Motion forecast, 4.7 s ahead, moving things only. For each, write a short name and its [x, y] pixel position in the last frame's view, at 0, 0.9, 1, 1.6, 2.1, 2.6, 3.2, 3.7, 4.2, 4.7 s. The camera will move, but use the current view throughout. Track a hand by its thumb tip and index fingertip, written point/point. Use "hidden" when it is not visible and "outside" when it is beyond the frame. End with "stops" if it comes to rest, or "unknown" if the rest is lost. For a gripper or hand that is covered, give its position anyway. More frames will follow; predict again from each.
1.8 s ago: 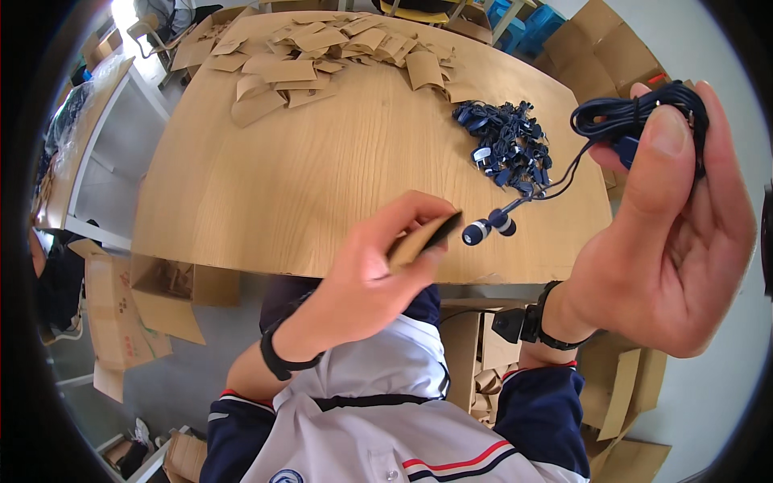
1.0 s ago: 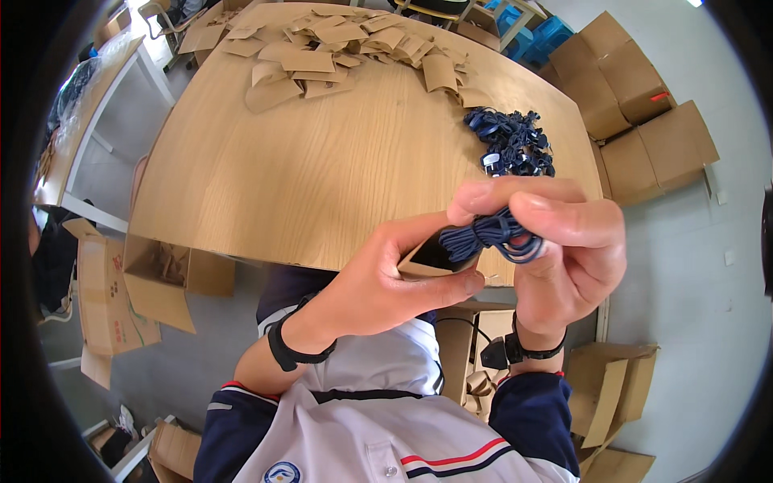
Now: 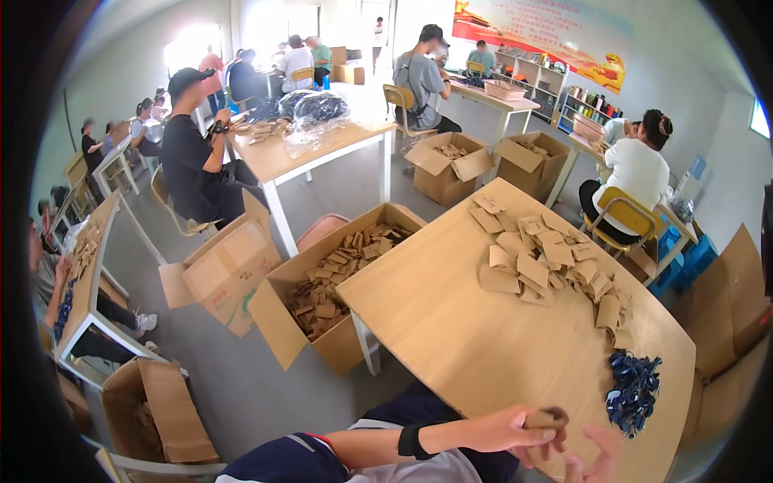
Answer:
brown cardboard sleeve: [545, 419] [594, 435] [584, 426] [551, 463] [552, 461] [577, 435] [539, 447] [562, 435] [557, 452] outside
left hand: [550, 439]/[552, 442] [571, 445]/[591, 436] [559, 450]/[579, 444] [540, 468]/[540, 464] [555, 456]/[570, 419] [541, 453]/[561, 447] [524, 455]/[575, 431] [567, 423]/[577, 420] [545, 441]/[561, 435] outside
right hand: [552, 456]/[570, 435] [562, 465]/[583, 453] [565, 471]/[593, 444] [525, 466]/[526, 451] [527, 453]/[547, 434] [553, 444]/[569, 415] [551, 451]/[557, 444] [563, 440]/[572, 437] [552, 450]/[568, 436] outside

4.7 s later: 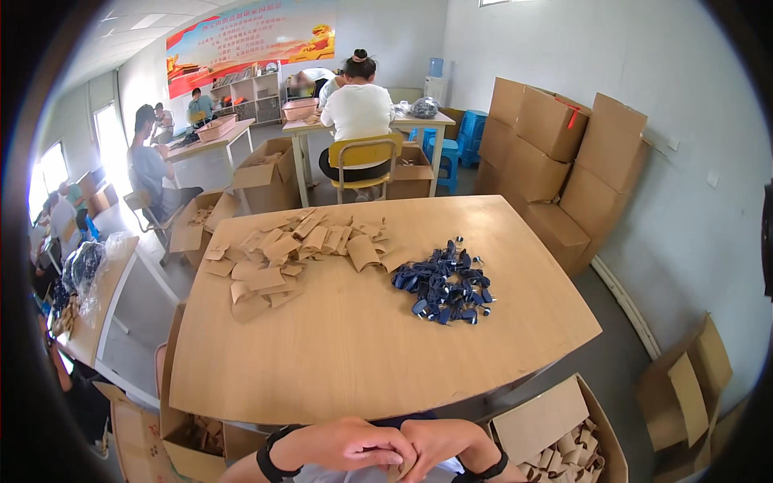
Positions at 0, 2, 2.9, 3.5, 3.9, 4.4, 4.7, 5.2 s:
navy coiled earphones: hidden [450, 246] [398, 287] [409, 312] [391, 310] [349, 373] [334, 388] hidden
brown cardboard sleeve: [285, 297] [285, 297] [285, 297] [272, 286] [293, 328] [343, 385] [340, 403] [320, 402]
left hand: [396, 455]/[411, 449] [202, 387]/[189, 327] [385, 302]/[374, 273] [277, 293]/[277, 281] [309, 333]/[307, 315] [379, 391]/[373, 373] [382, 413]/[377, 389] [369, 413]/[375, 403]
right hand: outside/[385, 469] [445, 248]/[445, 239] [408, 284]/[410, 272] [419, 309]/[409, 285] [408, 314]/[394, 281] [360, 379]/[353, 339] [348, 393]/[342, 374] [354, 401]/[335, 393]

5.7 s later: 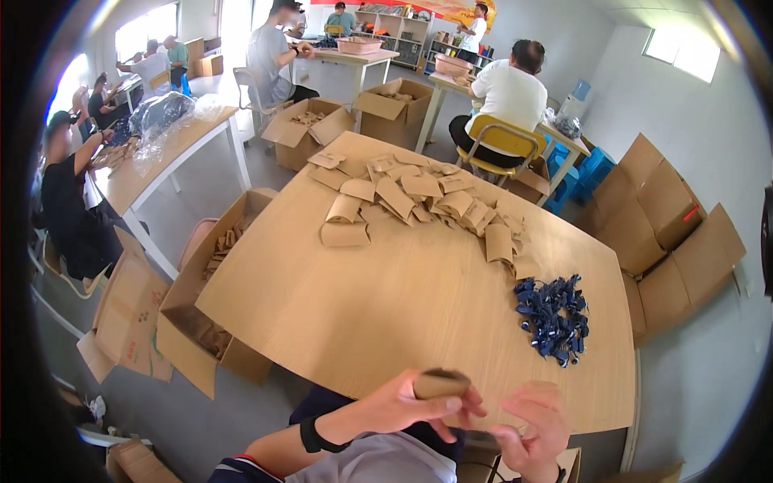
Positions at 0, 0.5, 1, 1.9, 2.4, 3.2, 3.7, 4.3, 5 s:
brown cardboard sleeve: [440, 385] [482, 408] [506, 426] [491, 443] [471, 433] [531, 423] [508, 446] [513, 432] [482, 440]
left hand: [464, 414]/[477, 409] [471, 364]/[521, 372] [478, 440]/[489, 403] [457, 422]/[477, 414] [463, 432]/[453, 432] [480, 435]/[502, 428] [478, 436]/[513, 414] [495, 411]/[511, 401] [455, 431]/[468, 429]
right hand: [487, 422]/[511, 401] [455, 413]/[465, 397] [491, 419]/[502, 410] [456, 429]/[434, 437] [437, 421]/[443, 407] [495, 419]/[495, 395] [526, 423]/[529, 404] [496, 410]/[514, 401] [443, 427]/[453, 403]

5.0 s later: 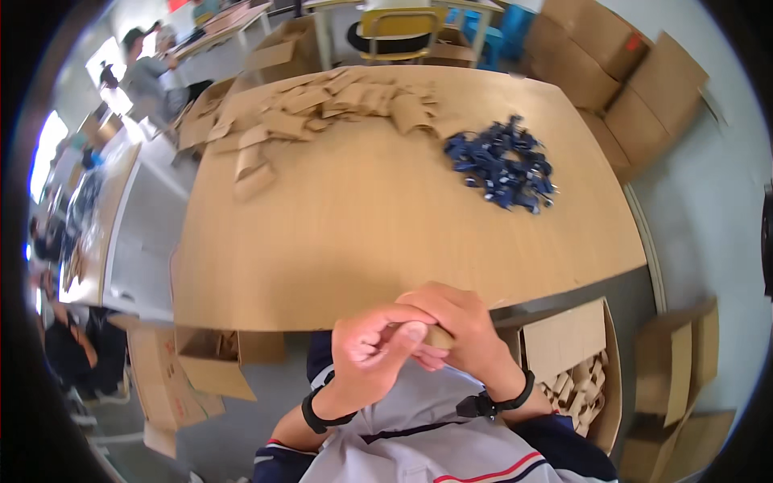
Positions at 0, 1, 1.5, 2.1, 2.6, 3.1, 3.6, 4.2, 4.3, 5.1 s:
brown cardboard sleeve: [437, 337] [491, 350] [578, 322] hidden hidden hidden hidden hidden hidden hidden
brown cardboard sleeve: [254, 184] [254, 184] [254, 184] [251, 181] [299, 215] [322, 205] [312, 224] [312, 224] [312, 224] [369, 233]
navy coiled earphones: hidden hidden hidden hidden [542, 206] [554, 205] [501, 233] [464, 248] [461, 247] [513, 199]
left hand: [422, 332]/[436, 325] [474, 374]/[490, 340] [393, 370]/[405, 279] [265, 205]/[275, 164] [287, 255]/[301, 216] [316, 244]/[327, 198] [489, 250]/[501, 231] [440, 273]/[426, 197] [439, 284]/[438, 211] [361, 255]/[372, 230]
right hand: [418, 331]/[409, 301] [447, 341]/[461, 320] [557, 329]/[593, 300] [618, 302]/[623, 288] [538, 217]/[541, 204] [558, 200]/[559, 196] [521, 234]/[527, 201] [458, 257]/[472, 216] [457, 252]/[458, 231] [508, 206]/[510, 181]

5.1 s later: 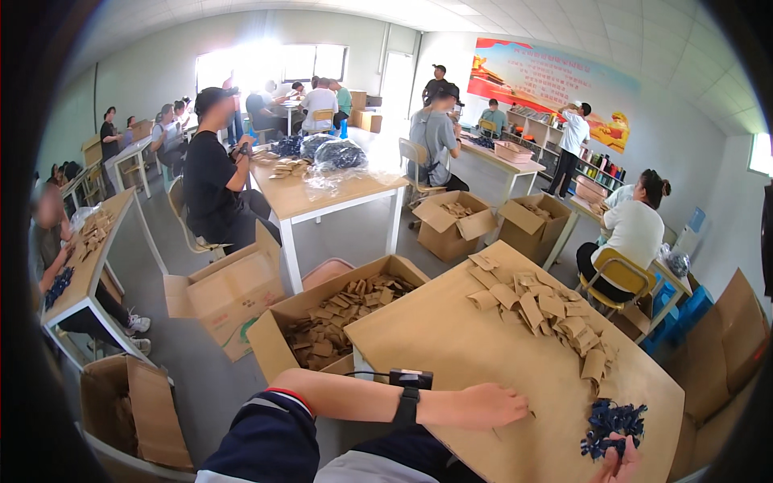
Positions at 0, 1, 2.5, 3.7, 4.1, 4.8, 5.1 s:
brown cardboard sleeve: [519, 412] [521, 430] [533, 476] [520, 472] [525, 458] [572, 459] [576, 445]
navy coiled earphones: [614, 447] [613, 453] [632, 456] [526, 475] hidden hidden hidden
left hand: [498, 418]/[518, 411] [513, 431]/[517, 425] outside outside [520, 480]/[528, 480] [556, 481]/[579, 461] [541, 476]/[565, 474]
right hand: [609, 449]/[620, 437] [618, 458]/[626, 448] [639, 464]/[663, 431] [532, 482]/[541, 464] [539, 478]/[559, 459] outside outside/[601, 451]

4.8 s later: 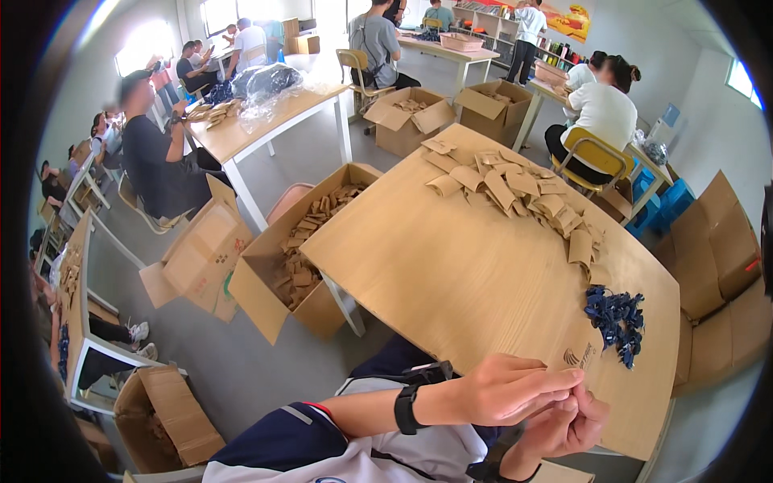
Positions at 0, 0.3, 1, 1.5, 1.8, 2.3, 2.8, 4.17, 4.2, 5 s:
brown cardboard sleeve: [575, 361] [574, 345] [551, 369] [534, 397] [563, 365] [528, 392] [551, 373] hidden hidden hidden
left hand: [561, 388]/[584, 365] [543, 384]/[569, 382] [551, 362]/[527, 361] [527, 404]/[546, 355] [537, 391]/[544, 387] [506, 400]/[542, 375] [563, 361]/[565, 357] [527, 447]/[557, 425] [528, 449]/[569, 418] [485, 387]/[522, 345]
right hand: [577, 399]/[578, 389] [581, 394]/[606, 349] [524, 372]/[523, 355] [502, 397]/[520, 375] [539, 378]/[554, 343] [547, 379]/[541, 372] [563, 375]/[570, 357] [507, 430]/[493, 419] [506, 423]/[495, 411] outside

